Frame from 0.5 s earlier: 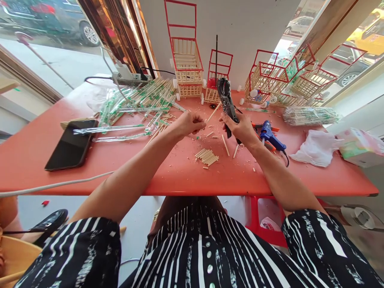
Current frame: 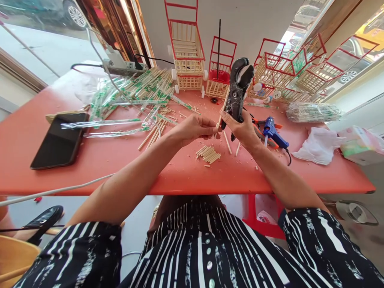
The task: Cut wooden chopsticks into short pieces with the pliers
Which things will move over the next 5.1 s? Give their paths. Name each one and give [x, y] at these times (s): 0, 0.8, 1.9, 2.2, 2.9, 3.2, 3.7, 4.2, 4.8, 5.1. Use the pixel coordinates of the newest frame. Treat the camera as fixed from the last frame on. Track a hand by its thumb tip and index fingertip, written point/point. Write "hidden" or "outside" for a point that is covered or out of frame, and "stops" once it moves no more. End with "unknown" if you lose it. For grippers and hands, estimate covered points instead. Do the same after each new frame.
black cutting pliers: [237, 92] [220, 103] [223, 100] [234, 90] [223, 103] [226, 100] [230, 93] [223, 111] [218, 113] [216, 114]
wooden chopstick: [223, 108] [216, 116] [206, 98] [206, 79] [228, 90] [229, 91] [215, 77] [220, 81] [222, 90] [218, 94]
left hand: [225, 133]/[220, 131] [215, 132]/[212, 132] [213, 117]/[209, 120] [211, 112]/[208, 116] [220, 123]/[219, 129] [225, 124]/[219, 127] [214, 107]/[210, 110] [212, 109]/[210, 111] [213, 115]/[209, 116] [210, 117]/[208, 117]
right hand: [218, 109]/[224, 119] [215, 120]/[217, 122] [219, 116]/[227, 119] [224, 108]/[232, 118] [213, 116]/[220, 120] [216, 115]/[221, 120] [219, 113]/[229, 119] [217, 122]/[229, 129] [215, 124]/[228, 133] [213, 123]/[222, 134]

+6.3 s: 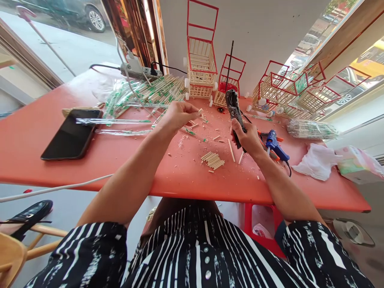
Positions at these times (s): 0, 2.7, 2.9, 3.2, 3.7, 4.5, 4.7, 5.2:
black cutting pliers: [235, 113] [238, 115] [249, 111] [266, 104] [254, 107] [254, 107] [245, 108] [229, 118]
wooden chopstick: hidden hidden [177, 60] [233, 110] [227, 130] [229, 129] [228, 112] [225, 100]
left hand: [205, 116]/[201, 117] [146, 68]/[149, 64] [177, 68]/[175, 69] [234, 114]/[225, 115] [231, 130]/[223, 136] [234, 134]/[226, 139] [224, 124]/[222, 127] [218, 114]/[217, 119]
right hand: [230, 119]/[232, 136] [246, 107]/[223, 122] [246, 105]/[229, 113] [251, 102]/[241, 110] [233, 115]/[237, 118] [235, 113]/[233, 119] [239, 112]/[231, 122] [226, 126]/[228, 138]

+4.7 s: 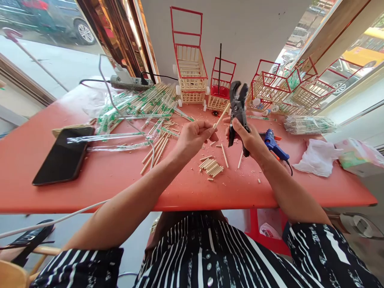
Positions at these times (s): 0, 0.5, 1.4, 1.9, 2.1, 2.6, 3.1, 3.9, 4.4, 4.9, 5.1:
black cutting pliers: [238, 112] [223, 123] [217, 128] [215, 130] [215, 130] [214, 130] [216, 131] [215, 131] [226, 117] stops
wooden chopstick: [221, 117] [217, 106] [216, 114] [214, 118] [213, 118] [212, 117] [214, 117] hidden hidden hidden hidden
left hand: [218, 130]/[217, 133] [212, 121]/[211, 125] [212, 124]/[209, 132] [212, 130]/[206, 133] [211, 130]/[206, 133] [212, 129]/[206, 132] [211, 129]/[206, 132] [208, 128]/[203, 130] [167, 100]/[165, 102] [170, 94]/[166, 96] [176, 105]/[175, 106]
right hand: [232, 118]/[226, 126] [221, 132]/[225, 142] [213, 136]/[224, 146] [213, 138]/[221, 148] [211, 137]/[221, 148] [212, 138]/[223, 147] [210, 140]/[219, 146] [212, 139]/[220, 147] [220, 127]/[228, 140] stops

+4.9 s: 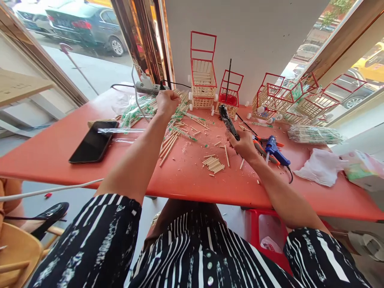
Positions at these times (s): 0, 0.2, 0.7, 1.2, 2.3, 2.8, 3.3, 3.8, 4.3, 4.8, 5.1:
black cutting pliers: [228, 122] [229, 124] [226, 125] [226, 126] [221, 128] [221, 128] [235, 115] [234, 117] [244, 115] stops
left hand: [184, 99]/[180, 100] [188, 109]/[187, 110] [189, 112]/[188, 110] [190, 109]/[186, 110] [229, 132]/[219, 133] [229, 130]/[220, 133] [233, 133]/[227, 134] [231, 140]/[229, 140] [233, 144]/[232, 142] [229, 142]/[229, 145] [230, 142]/[229, 145]
right hand: [223, 130]/[230, 142] [224, 132]/[232, 143] [222, 134]/[234, 144] [221, 134]/[234, 144] [215, 138]/[228, 139] [216, 137]/[227, 139] [223, 131]/[227, 133] [220, 132]/[229, 137] [227, 127]/[233, 132] stops

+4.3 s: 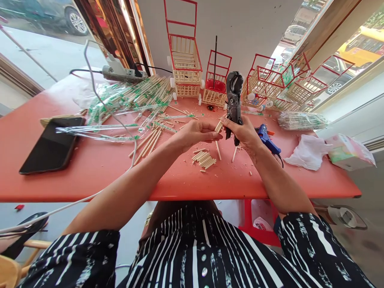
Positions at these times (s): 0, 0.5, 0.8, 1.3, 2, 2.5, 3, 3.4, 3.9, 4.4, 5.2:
black cutting pliers: [234, 102] [235, 102] [237, 100] [236, 99] [220, 107] [211, 117] [213, 114] [221, 105] [223, 105] [224, 105] [236, 102]
short wooden chopstick pieces: [219, 126] [220, 124] [221, 124] [220, 124] [215, 128] [212, 125] [208, 121] [215, 122] [216, 122] [216, 122] [223, 121]
left hand: [223, 136]/[222, 133] [219, 134]/[219, 137] [220, 133]/[219, 137] [219, 134]/[219, 136] [223, 134]/[219, 138] [216, 122]/[210, 126] [215, 124]/[211, 130] [222, 126]/[214, 134] [220, 129]/[214, 135] [223, 128]/[210, 137] [167, 54]/[159, 92]
right hand: [215, 117]/[223, 123] [217, 117]/[225, 122] [217, 116]/[224, 121] [217, 117]/[223, 121] [209, 127]/[217, 129] [205, 133]/[212, 119] [206, 130]/[212, 123] [209, 125]/[217, 127] [209, 124]/[218, 128] [209, 123]/[219, 127] [219, 116]/[226, 122]

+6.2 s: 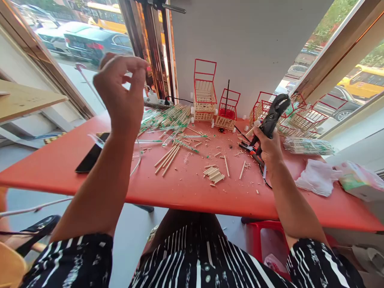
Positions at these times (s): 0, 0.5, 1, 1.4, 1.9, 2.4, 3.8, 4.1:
black cutting pliers: [259, 124] [241, 130] [231, 132] [221, 139] [217, 141] [236, 127] [235, 129] [233, 130]
short wooden chopstick pieces: [242, 135] [226, 143] [221, 146] [215, 141] [216, 141] [217, 140] [222, 146] [216, 140]
left hand: [142, 75]/[151, 68] [225, 139]/[226, 143] [229, 152]/[223, 151] [221, 143]/[217, 147] [221, 145]/[218, 146] [224, 144]/[219, 145] [228, 149]/[224, 152] [222, 143]/[218, 147]

